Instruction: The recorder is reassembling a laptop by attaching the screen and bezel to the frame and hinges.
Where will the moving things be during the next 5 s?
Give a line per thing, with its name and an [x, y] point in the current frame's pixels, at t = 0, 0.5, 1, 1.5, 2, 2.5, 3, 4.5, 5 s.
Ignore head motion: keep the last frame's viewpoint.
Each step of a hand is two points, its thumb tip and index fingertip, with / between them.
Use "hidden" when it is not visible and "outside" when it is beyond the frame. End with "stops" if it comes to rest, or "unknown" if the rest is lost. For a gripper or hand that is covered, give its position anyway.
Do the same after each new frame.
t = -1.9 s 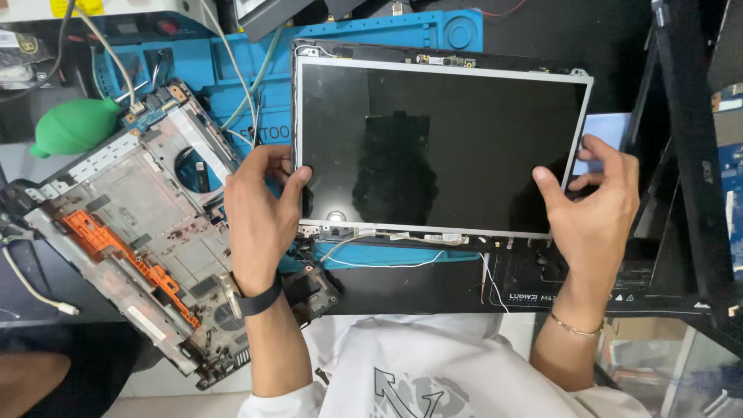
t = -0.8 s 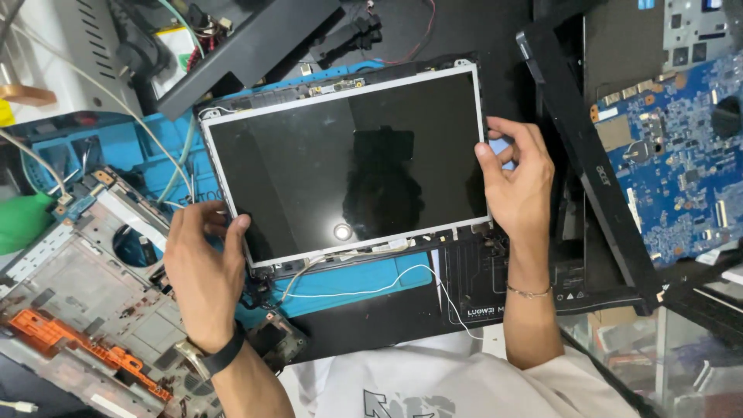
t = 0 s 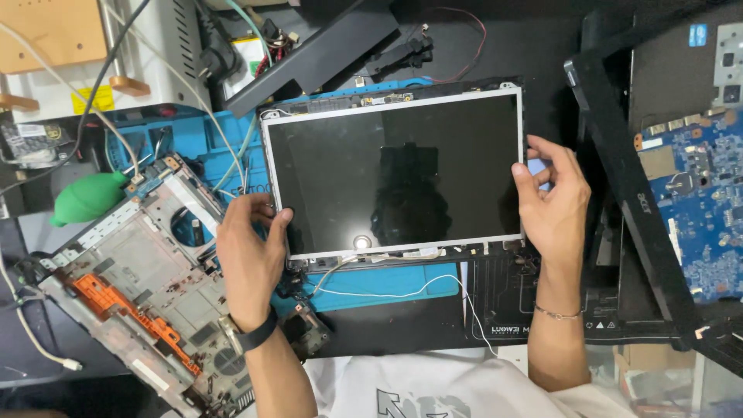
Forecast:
left hand: [287, 211]/[266, 203] [289, 210]/[268, 203] [287, 205]/[269, 199] [287, 197]/[268, 195] [284, 190]/[268, 195] [281, 185]/[266, 196] [284, 184]/[266, 190] [266, 195]/[259, 176] [277, 193]/[259, 175]
right hand: [517, 168]/[530, 140] [516, 166]/[528, 137] [516, 163]/[529, 134] [514, 173]/[528, 141] [525, 118]/[544, 99] [530, 92]/[508, 96] [524, 96]/[509, 103] [513, 115]/[524, 92] [512, 119]/[516, 83]

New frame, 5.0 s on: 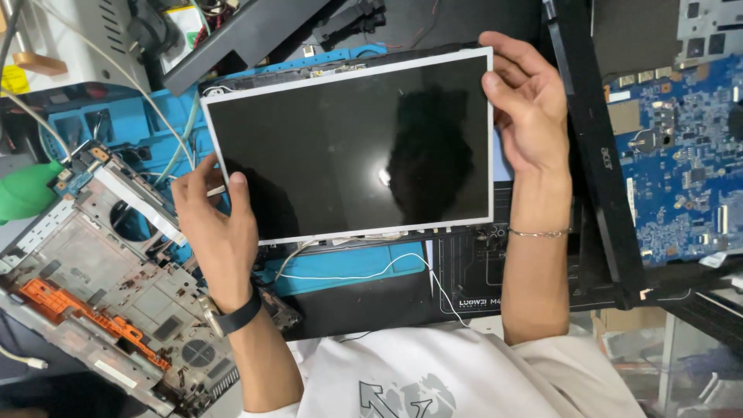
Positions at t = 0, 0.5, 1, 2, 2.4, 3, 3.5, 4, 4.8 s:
silver-edged LCD panel: [354, 149] [346, 149] [319, 156] [261, 117] [274, 134] [308, 113] [336, 145] [344, 150] [361, 143]
black laptop lid with hinges: [339, 67] [346, 66] [355, 68] [445, 123] [449, 123] [474, 125] [357, 63] [349, 69] [345, 70]
left hand: [237, 177]/[215, 158] [214, 162]/[212, 163] [190, 169]/[192, 162] [126, 188]/[146, 189] [137, 188]/[149, 180] [170, 157]/[181, 145] [205, 162]/[210, 150] [216, 163]/[216, 160] [298, 183]/[226, 149]
right hand: [484, 79]/[486, 39] [480, 86]/[477, 52] [513, 70]/[498, 48] [500, 77]/[500, 46] [498, 77]/[497, 47] [499, 69]/[494, 45] [502, 54]/[487, 52] [509, 63]/[490, 50] [485, 73]/[484, 48]

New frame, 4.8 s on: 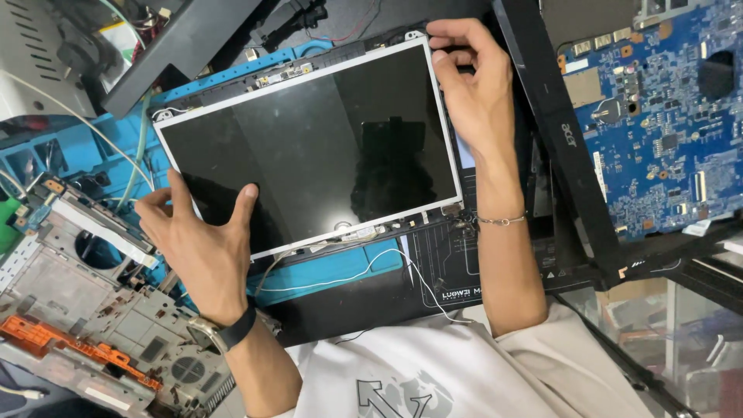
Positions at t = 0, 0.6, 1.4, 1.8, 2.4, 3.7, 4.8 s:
silver-edged LCD panel: [311, 149] [311, 156] [313, 169] [313, 168] [306, 162] [326, 159] [326, 159]
black laptop lid with hinges: [284, 72] [289, 70] [295, 67] [294, 66] [289, 61] [316, 64] [316, 64]
black Acer screen bezel: [568, 136] [568, 136] [568, 136] [568, 136] [568, 136] [568, 136] [612, 161]
left hand: [257, 195]/[174, 170] [178, 201]/[167, 182] [160, 199]/[169, 209] [169, 193]/[166, 203] [169, 189]/[165, 189] [227, 214]/[205, 185] unknown
right hand: [437, 58]/[431, 30] [430, 59]/[437, 28] [448, 44]/[433, 41] [443, 48]/[433, 44] [443, 46]/[434, 45] [480, 164]/[526, 112] [575, 178]/[602, 170]

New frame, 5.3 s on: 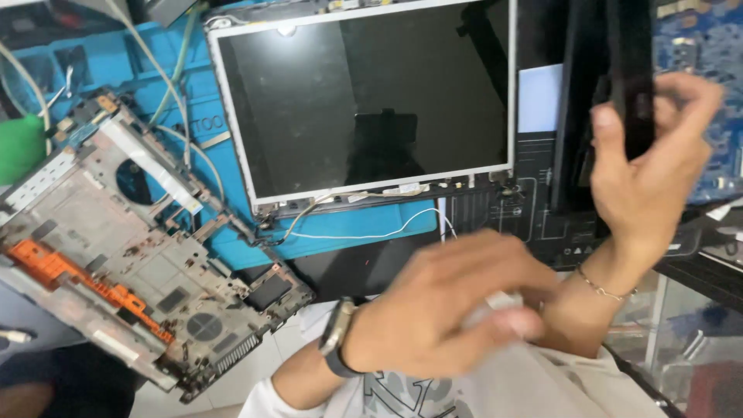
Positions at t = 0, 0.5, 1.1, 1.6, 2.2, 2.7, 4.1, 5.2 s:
black Acer screen bezel: [636, 87] [693, 105] [733, 133] [406, 197] [354, 219] [380, 180] stops
blue laptop motherboard: [702, 81] outside outside [664, 91] stops
left hand: [537, 261]/[527, 237] [463, 235]/[459, 224] [477, 229]/[476, 218] [286, 160]/[297, 118] [176, 153]/[154, 125] [220, 103]/[206, 79] [233, 111]/[213, 86] [272, 192]/[234, 160]
right hand: [618, 125]/[663, 93] [649, 109]/[712, 74] [710, 127]/outside [433, 237]/[447, 197] [364, 234]/[349, 206] [472, 123]/[494, 79] [508, 120]/[520, 88] [509, 163]/[523, 124]

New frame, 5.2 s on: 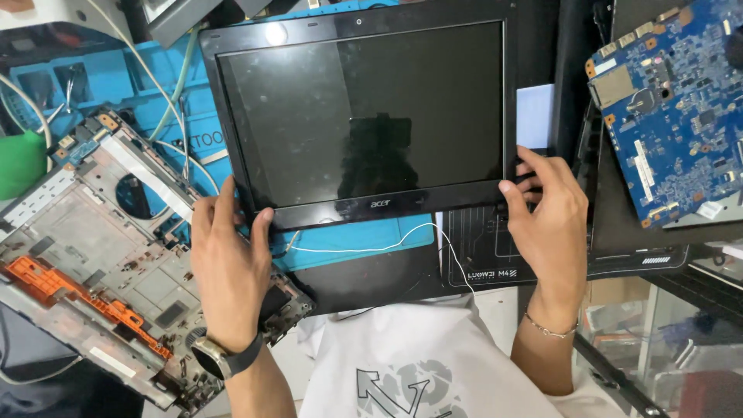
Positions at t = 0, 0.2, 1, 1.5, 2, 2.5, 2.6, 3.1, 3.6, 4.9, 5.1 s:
black Acer screen bezel: [380, 203] [380, 203] [376, 206] [375, 207] [374, 206] [365, 208] [364, 208] [366, 208] [370, 206] [379, 207] [377, 207]
gray display cable: [293, 240] [293, 240] [291, 242] [292, 246] [322, 249] [294, 257] [285, 254] [260, 247] stops
left hand: [267, 212]/[229, 179] [270, 212]/[232, 181] [266, 275]/[263, 249] [264, 266]/[244, 261] [338, 296]/[330, 298] [280, 284]/[266, 290] [267, 279]/[255, 280] [232, 249]/[225, 243] [243, 261]/[236, 257] [245, 255]/[234, 250] [243, 254]/[235, 244]
right hand: [503, 185]/[516, 147] [502, 185]/[516, 149] [373, 223]/[363, 196] [371, 224]/[364, 197] [369, 223]/[362, 196] [367, 220]/[365, 192] [367, 220]/[365, 191] [367, 222]/[364, 192] [369, 220]/[364, 194] [304, 246]/[289, 238] [303, 248]/[286, 239]

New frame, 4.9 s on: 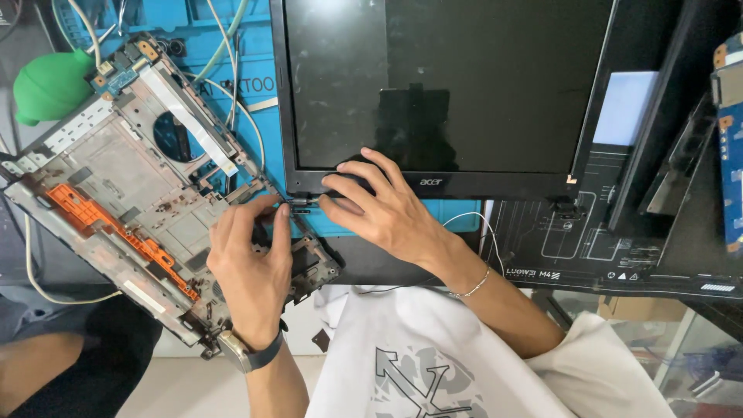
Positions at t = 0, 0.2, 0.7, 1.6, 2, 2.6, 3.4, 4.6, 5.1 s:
black Acer screen bezel: [431, 182] [430, 182] [430, 182] [432, 183] [428, 182] [428, 183] [425, 181] [416, 187] [410, 191]
left hand: [282, 211]/[272, 204] [280, 209]/[274, 198] [278, 210]/[275, 201] [287, 226]/[278, 217] [277, 221]/[275, 214] [281, 224]/[274, 221] [278, 229]/[272, 220] [312, 228]/[299, 230] [302, 222]/[293, 231]
right hand: [343, 211]/[330, 200] [341, 213]/[327, 201] [342, 210]/[328, 199] [339, 207]/[317, 196] [336, 207]/[316, 200] [334, 208]/[317, 200] [334, 207]/[316, 204] [324, 209]/[322, 190] [317, 211]/[294, 133]

